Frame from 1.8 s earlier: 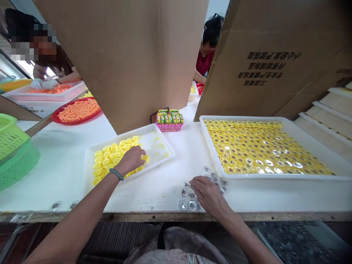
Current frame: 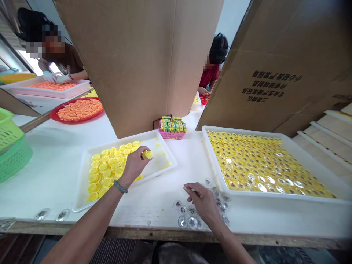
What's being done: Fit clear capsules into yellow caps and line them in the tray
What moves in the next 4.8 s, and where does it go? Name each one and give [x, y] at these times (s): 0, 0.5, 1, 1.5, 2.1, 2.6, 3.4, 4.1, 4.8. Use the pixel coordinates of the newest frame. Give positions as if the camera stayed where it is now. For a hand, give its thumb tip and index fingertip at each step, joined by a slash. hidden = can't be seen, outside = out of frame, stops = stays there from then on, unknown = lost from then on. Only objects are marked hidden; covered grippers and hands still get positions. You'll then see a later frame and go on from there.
yellow plastic cap: [148, 155] [164, 170] [161, 187] [152, 187] [147, 189] [153, 189] [161, 194] [167, 199] [170, 202]
clear capsule: hidden hidden hidden hidden hidden hidden hidden [182, 200] [189, 197]
left hand: [152, 158]/[150, 153] [165, 176]/[165, 165] [164, 193]/[164, 182] [156, 190]/[157, 182] [153, 193]/[151, 185] [162, 194]/[159, 186] [167, 198]/[166, 188] [172, 203]/[173, 193] [175, 205]/[176, 196]
right hand: [187, 187]/[184, 188] [187, 186]/[182, 183] [177, 191]/[176, 186] [164, 168]/[161, 168] [159, 164]/[157, 167] [158, 187]/[154, 191] [180, 195]/[177, 189] [185, 198]/[182, 187] [190, 198]/[188, 187]

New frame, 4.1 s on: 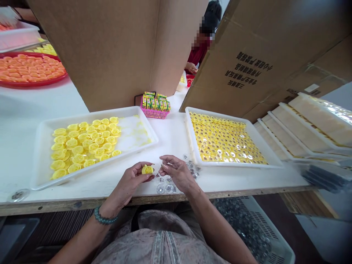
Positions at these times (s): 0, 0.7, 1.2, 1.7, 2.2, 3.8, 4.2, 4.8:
yellow plastic cap: [147, 170] [150, 172] [150, 172] [153, 171] [156, 173] hidden hidden hidden
clear capsule: [161, 169] [168, 166] [164, 168] [156, 170] [158, 173] hidden hidden hidden
left hand: [152, 173]/[153, 165] [155, 174]/[156, 168] [156, 177]/[155, 166] [155, 176]/[158, 166] [158, 180]/[163, 166] unknown
right hand: [164, 167]/[162, 159] [169, 166]/[168, 158] [167, 167]/[169, 162] [158, 170]/[159, 168] [159, 173]/[161, 172] [215, 117]/[218, 118] [214, 120]/[216, 119] [215, 119]/[215, 115]

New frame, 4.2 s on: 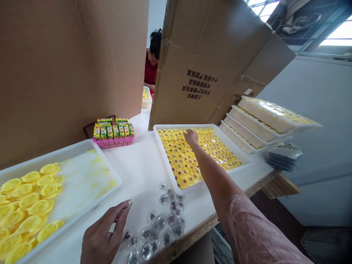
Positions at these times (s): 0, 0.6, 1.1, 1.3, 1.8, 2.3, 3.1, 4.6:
yellow plastic cap: [49, 230] [49, 230] [49, 230] [49, 230] [73, 198] [49, 198] [58, 208] [95, 241]
left hand: [127, 214]/[128, 204] [115, 209]/[115, 198] [95, 241]/[102, 230] [78, 260]/[92, 248] [4, 232]/[22, 218] [32, 199]/[45, 190] [37, 209]/[52, 204] [94, 248]/[96, 236]
right hand: [184, 134]/[185, 132] [184, 134]/[183, 129] [77, 199]/[76, 202] [40, 237]/[46, 224] [67, 208]/[60, 200] [61, 202]/[44, 206] [60, 202]/[59, 206] [125, 249]/[121, 238]

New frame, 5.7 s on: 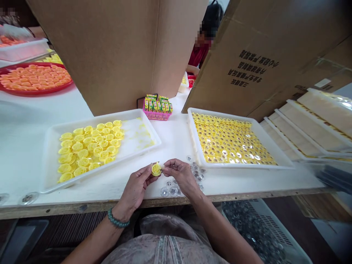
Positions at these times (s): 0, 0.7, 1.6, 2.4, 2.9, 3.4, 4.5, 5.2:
yellow plastic cap: [156, 170] [161, 171] [158, 166] [172, 151] hidden hidden hidden hidden
yellow plastic cap: hidden hidden hidden hidden hidden hidden [125, 133] [129, 125]
clear capsule: [163, 169] [162, 170] [159, 167] [173, 152] hidden hidden hidden hidden
left hand: [153, 166]/[157, 163] [156, 172]/[162, 165] [162, 169]/[159, 157] [174, 154]/[170, 148] unknown
right hand: [163, 168]/[165, 166] [164, 167]/[163, 167] [166, 168]/[164, 164] [175, 154]/[174, 152] unknown

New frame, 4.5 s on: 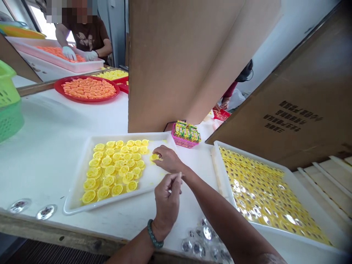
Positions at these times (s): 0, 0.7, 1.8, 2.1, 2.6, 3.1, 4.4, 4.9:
yellow plastic cap: [155, 157] [166, 154] [166, 170] [170, 179] [167, 195] [168, 214] [187, 202] [185, 202]
left hand: [179, 176]/[183, 178] [160, 161]/[162, 152] [168, 165]/[167, 165] [175, 177]/[173, 167] [171, 195]/[170, 184] [173, 217]/[170, 201] [195, 202]/[190, 197] [190, 198]/[187, 196]
right hand: [155, 160]/[153, 156] [169, 158]/[166, 152] [171, 175]/[170, 169] [182, 179]/[176, 171] [168, 229]/[166, 233] [183, 179]/[181, 176] [200, 203]/[198, 195] [190, 201]/[191, 195]

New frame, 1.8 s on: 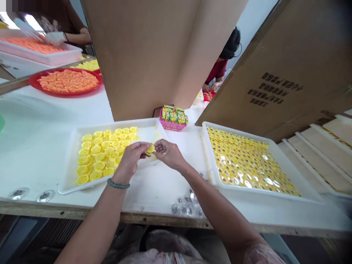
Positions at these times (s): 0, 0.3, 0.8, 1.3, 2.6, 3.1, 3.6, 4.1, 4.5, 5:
yellow plastic cap: [150, 149] [153, 156] [150, 168] [153, 184] [173, 175] [171, 174] [173, 172] [176, 175] [178, 180] [179, 175]
left hand: [151, 144]/[151, 145] [157, 153]/[157, 146] [153, 167]/[154, 160] [156, 185]/[156, 175] [179, 174]/[177, 171] [175, 171]/[173, 170] [175, 168]/[177, 166] [178, 172]/[180, 172] [179, 176]/[185, 176] [183, 178]/[184, 171]
right hand: [156, 153]/[154, 148] [166, 155]/[160, 149] [157, 198]/[156, 201] [168, 156]/[166, 153] [187, 175]/[186, 169] [179, 175]/[180, 170] [183, 176]/[185, 173] [179, 175]/[179, 172] [179, 177]/[179, 176] [179, 183]/[178, 170]

